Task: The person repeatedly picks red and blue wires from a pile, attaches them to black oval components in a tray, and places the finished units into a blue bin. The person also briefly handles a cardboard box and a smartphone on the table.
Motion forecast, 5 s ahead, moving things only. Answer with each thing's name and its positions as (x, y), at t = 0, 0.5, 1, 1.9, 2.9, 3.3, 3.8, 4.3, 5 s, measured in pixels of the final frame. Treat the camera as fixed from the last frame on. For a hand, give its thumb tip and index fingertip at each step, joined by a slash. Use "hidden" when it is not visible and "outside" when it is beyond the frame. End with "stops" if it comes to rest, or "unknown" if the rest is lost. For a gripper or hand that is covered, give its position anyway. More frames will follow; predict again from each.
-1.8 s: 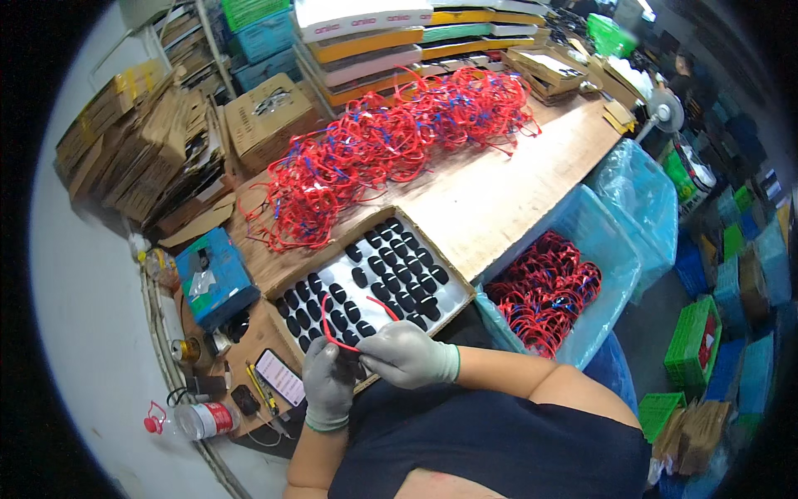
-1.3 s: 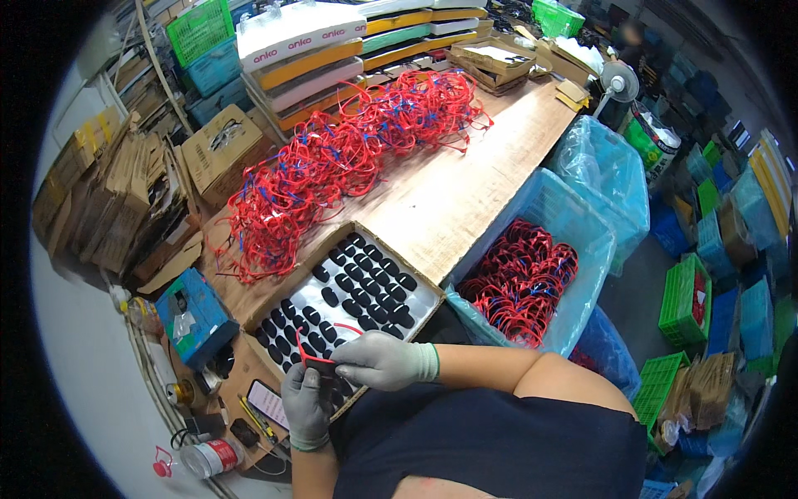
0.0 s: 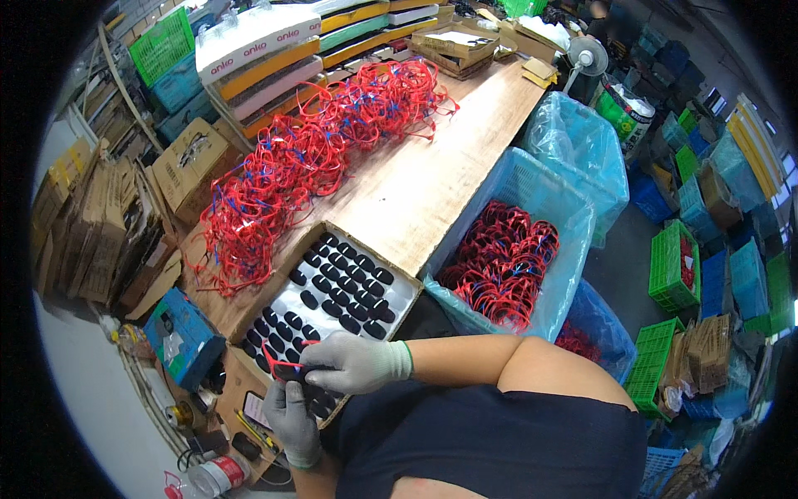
red sunglasses frame with dark lens: (289, 367) (295, 368) (302, 384) (320, 377) (381, 311) (371, 316) (375, 305) stops
left hand: (290, 381)/(302, 378) (301, 382)/(309, 378) (299, 395)/(306, 387) (330, 378)/(331, 372) (299, 401)/(300, 392) (196, 294)/(186, 291) (192, 296)/(183, 287) (254, 364)/(238, 360) (366, 336)/(355, 321)
right hand: (314, 380)/(313, 374) (313, 383)/(316, 376) (324, 397)/(320, 386) (361, 381)/(350, 371) (373, 330)/(372, 320) (352, 329)/(350, 318) (372, 301)/(375, 293) (461, 232)/(459, 221) unknown

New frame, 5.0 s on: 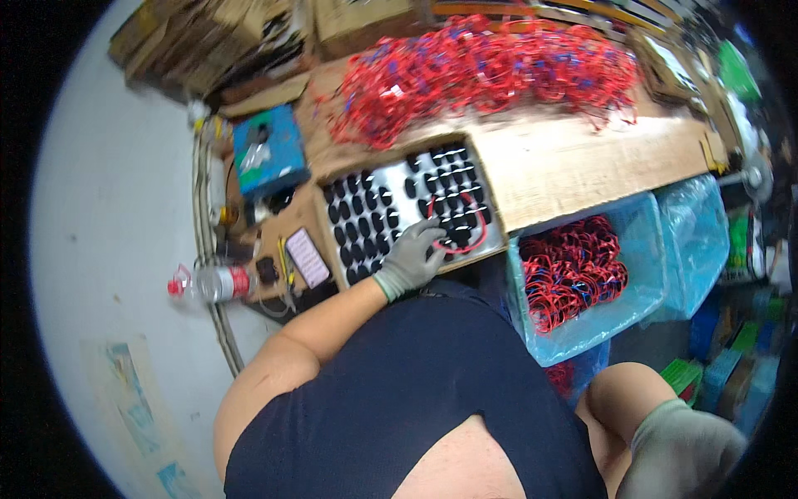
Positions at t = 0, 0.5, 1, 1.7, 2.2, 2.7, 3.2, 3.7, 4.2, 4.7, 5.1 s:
left hand: (440, 250)/(440, 232) (366, 259)/(362, 248) (297, 279)/(290, 275) (307, 287)/(296, 277) (307, 284)/(296, 279) (303, 285)/(293, 282) (305, 293)/(299, 293) (350, 262)/(334, 238) (363, 210)/(334, 178) (397, 134)/(382, 118) (343, 238)/(328, 229)

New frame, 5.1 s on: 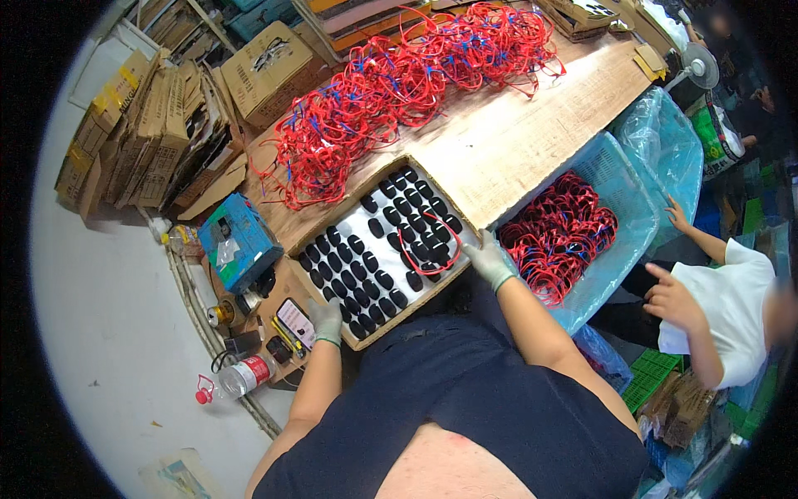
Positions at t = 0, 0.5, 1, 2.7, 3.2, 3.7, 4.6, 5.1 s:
cardboard tray of black lenses: (380, 252) (439, 232) (548, 171) (573, 108) stops
pile of red and blue glasses frames: (399, 87) (399, 87) (399, 87) (433, 56) (427, 47) (436, 51) (445, 63) (445, 63)
empty red glasses frame: hidden hidden hidden (266, 165) (272, 165) (385, 39) hidden hidden
left hand: (334, 300)/(317, 296) (375, 277)/(372, 265) (490, 210)/(481, 196) (408, 132)/(405, 127) (289, 163)/(287, 159) (404, 46)/(400, 36) (268, 141)/(257, 142) (257, 130)/(256, 128)
right hand: (464, 247)/(482, 229) (516, 243)/(530, 232) (565, 213)/(581, 207) (409, 77)/(405, 57) (359, 98)/(357, 96) (419, 22)/(413, 19) (323, 96)/(315, 81) (319, 98)/(319, 92)

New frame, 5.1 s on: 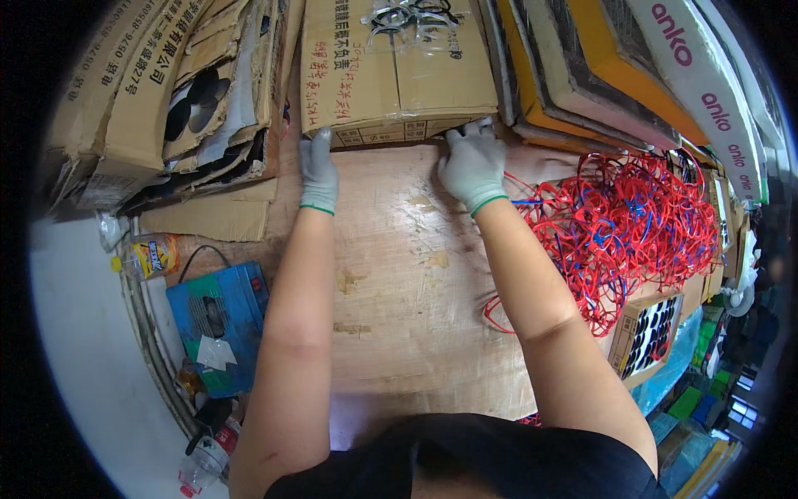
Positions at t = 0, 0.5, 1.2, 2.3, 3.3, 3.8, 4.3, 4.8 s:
taped cardboard box with writing: (397, 60) (400, 46) (395, 104) (410, 353) (459, 424) (464, 433) (523, 442) (617, 374)
left hand: (322, 128)/(320, 114) (374, 313)/(347, 285) (373, 339)/(334, 308) (357, 413)/(313, 394) (371, 295)/(395, 311) (354, 322)/(385, 335) (415, 384)/(450, 379) (568, 377)/(567, 367)
right hand: (452, 156)/(456, 140) (408, 151)/(410, 141) (392, 216)/(392, 215) (429, 428)/(429, 421) (511, 461)/(499, 424) (503, 465)/(500, 431) (563, 450)/(558, 421) (646, 355)/(636, 345)

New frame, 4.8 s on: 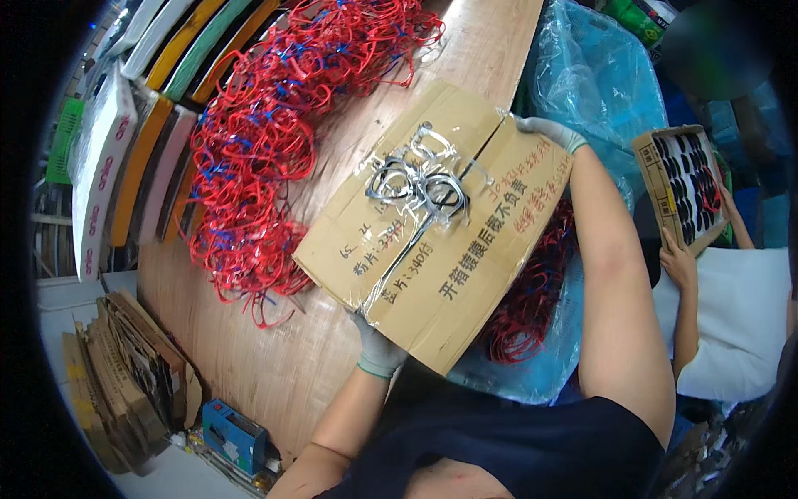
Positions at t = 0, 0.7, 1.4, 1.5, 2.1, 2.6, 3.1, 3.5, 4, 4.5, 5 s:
taped cardboard box with writing: (436, 218) (491, 86) (499, 43) (503, 46) (520, 32) (516, 16) stops
left hand: (343, 305)/(395, 275) (434, 132)/(477, 139) (412, 259)/(385, 221) (412, 262)/(386, 223) (413, 269)/(391, 230) (392, 279)/(384, 251) (338, 440)/(341, 433) (336, 431)/(341, 434) stops
right hand: (519, 123)/(504, 131) (526, 215)/(519, 206) (523, 70)/(532, 81) (508, 62)/(512, 63) (499, 21)/(500, 25) (344, 307)/(342, 276) (411, 440)/(415, 426) (394, 449)/(397, 434) (393, 451)/(398, 434) (392, 447)/(397, 430) (397, 445)/(403, 428)

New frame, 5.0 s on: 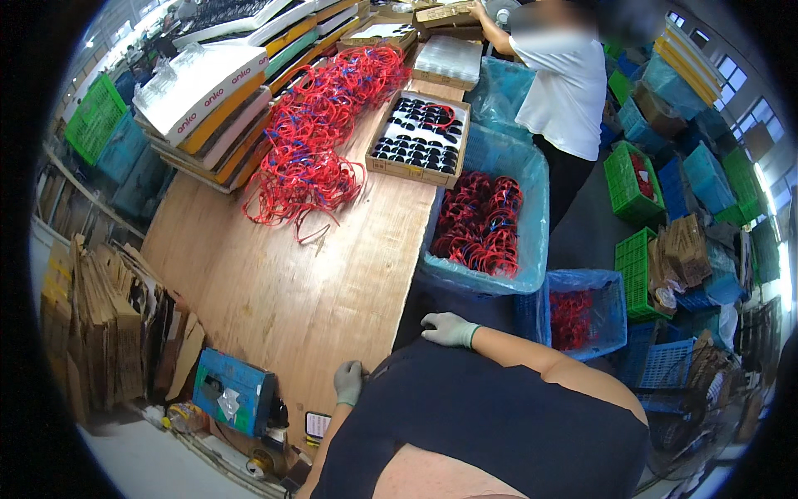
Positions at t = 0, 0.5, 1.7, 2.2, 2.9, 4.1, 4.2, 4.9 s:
cardboard tray of black lenses: (420, 137) (420, 137) (421, 139) (410, 197) (401, 247) (360, 303) (360, 298) (367, 287)
left hand: (358, 363)/(362, 366) (357, 366)/(359, 370) (353, 376)/(352, 385) (352, 361)/(356, 370) (358, 306)/(352, 306) (323, 365)/(312, 368) (324, 364)/(314, 368) (318, 363)/(307, 370)
right hand: (425, 334)/(424, 323) (419, 299)/(417, 287) (420, 198)/(424, 199) (404, 272)/(405, 270) (427, 277)/(426, 261) (401, 249)/(411, 238) (400, 247)/(409, 239) (401, 240)/(406, 241)

